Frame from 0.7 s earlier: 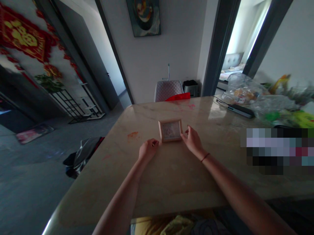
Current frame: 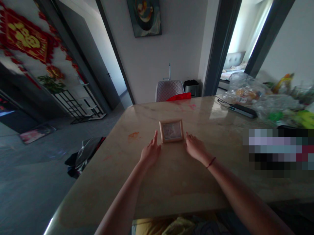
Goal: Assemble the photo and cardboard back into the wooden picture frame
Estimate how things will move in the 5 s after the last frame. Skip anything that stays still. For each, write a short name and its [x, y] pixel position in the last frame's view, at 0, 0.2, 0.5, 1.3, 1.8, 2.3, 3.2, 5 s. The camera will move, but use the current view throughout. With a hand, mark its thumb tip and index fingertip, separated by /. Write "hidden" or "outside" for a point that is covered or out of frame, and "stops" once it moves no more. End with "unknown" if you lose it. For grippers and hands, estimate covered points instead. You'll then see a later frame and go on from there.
wooden picture frame: [172, 131] [172, 131] [172, 131] [172, 131] [172, 131] [172, 131] [170, 133] [164, 138]
portrait photo: [172, 131] [172, 131] [172, 131] [172, 131] [172, 131] [172, 131] [170, 133] [164, 138]
left hand: [160, 146]/[156, 132] [160, 147]/[159, 140] [162, 148]/[160, 155] [153, 136]/[158, 152] [166, 142]/[160, 133] [169, 149]/[160, 135] [164, 146]/[161, 137] unknown
right hand: [188, 143]/[184, 134] [186, 143]/[185, 144] [186, 140]/[189, 145] [180, 134]/[187, 149] [186, 131]/[189, 134] [178, 138]/[180, 132] [178, 140]/[180, 137] [174, 139]/[174, 139]

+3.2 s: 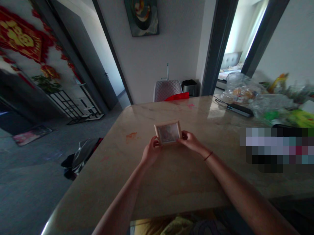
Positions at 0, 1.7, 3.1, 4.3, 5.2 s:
wooden picture frame: [168, 133] [162, 138] [162, 136] [164, 135] [171, 143]
brown cardboard backing: hidden hidden hidden [164, 135] [171, 143]
portrait photo: [168, 133] [162, 138] hidden hidden hidden
right hand: [176, 140]/[178, 137] [172, 139]/[172, 140] [162, 151]/[161, 137] [173, 136]/[176, 125] [179, 133]/[176, 132]

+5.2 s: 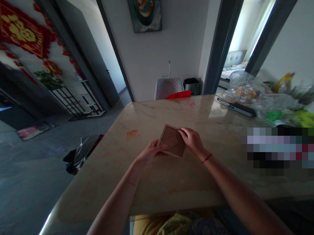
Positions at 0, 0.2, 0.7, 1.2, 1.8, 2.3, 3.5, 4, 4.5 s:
wooden picture frame: [172, 141] [172, 142] [172, 141] [168, 143] [167, 147] [169, 145] [161, 137] [162, 132] [171, 137]
brown cardboard backing: [172, 141] [172, 142] [171, 141] [167, 139] [169, 137] hidden [191, 133] [195, 132] [195, 132]
portrait photo: hidden hidden hidden hidden [167, 147] [169, 144] [161, 136] [164, 133] hidden
left hand: [167, 146]/[168, 142] [167, 146]/[168, 142] [166, 146]/[168, 141] [160, 136]/[165, 140] [156, 134]/[165, 141] [157, 135]/[165, 142] [149, 131]/[156, 137] [155, 135]/[155, 134] [170, 146]/[168, 136]
right hand: [179, 131]/[177, 131] [180, 131]/[177, 132] [180, 130]/[178, 129] [170, 145]/[168, 136] [173, 137]/[171, 132] unknown

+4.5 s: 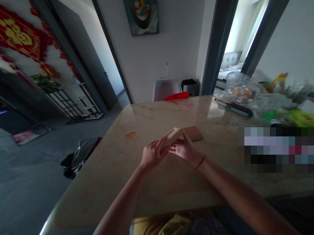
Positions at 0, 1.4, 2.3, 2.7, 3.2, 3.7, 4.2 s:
wooden picture frame: [170, 138] [165, 138] [164, 134] [163, 135] [170, 139] [167, 139] [172, 142]
portrait photo: hidden hidden [164, 135] [163, 135] [170, 142] [171, 140] [171, 139]
left hand: [168, 148]/[167, 137] [162, 141]/[159, 139] [147, 132]/[154, 137] [147, 132]/[156, 137] [157, 137]/[169, 141] [155, 139]/[161, 137] [159, 138]/[159, 150]
right hand: [182, 132]/[172, 137] [182, 127]/[178, 127] [177, 132]/[173, 130] [178, 129]/[175, 130] [183, 129]/[176, 130] [181, 128]/[176, 125] [183, 130]/[178, 128]

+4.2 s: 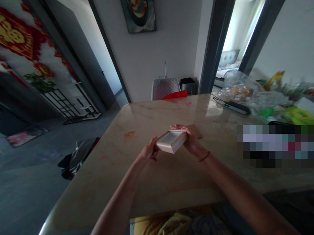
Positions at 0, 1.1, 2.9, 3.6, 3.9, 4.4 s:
wooden picture frame: [172, 141] [169, 141] hidden [155, 130] [163, 138] [169, 136]
portrait photo: [170, 138] [169, 141] [170, 135] [171, 142] stops
right hand: [182, 129]/[178, 127] [178, 131]/[177, 130] [173, 138]/[171, 135] [181, 137]/[180, 132] [173, 138]/[174, 123] [172, 135]/[174, 139]

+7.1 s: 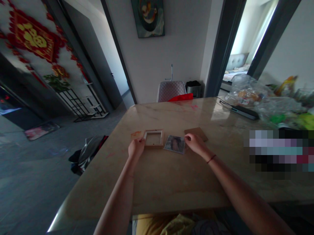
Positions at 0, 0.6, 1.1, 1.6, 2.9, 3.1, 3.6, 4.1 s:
wooden picture frame: [154, 139] [163, 140] [164, 136] [165, 133] stops
portrait photo: [175, 144] [180, 145] [179, 145] [178, 148] [181, 149] [180, 147] [184, 134] [175, 135]
left hand: [144, 139]/[145, 142] [154, 141]/[152, 140] [165, 145]/[159, 138] [175, 160]/[172, 155] [175, 161]/[172, 156] [175, 160]/[172, 156] [170, 142]/[170, 138] [166, 144]/[171, 136]
right hand: [185, 138]/[184, 138] [185, 140]/[185, 136] [183, 141]/[184, 137] [186, 143]/[188, 144] [185, 142]/[191, 148] [185, 141]/[187, 143] [192, 129]/[188, 129] [184, 132]/[180, 134]

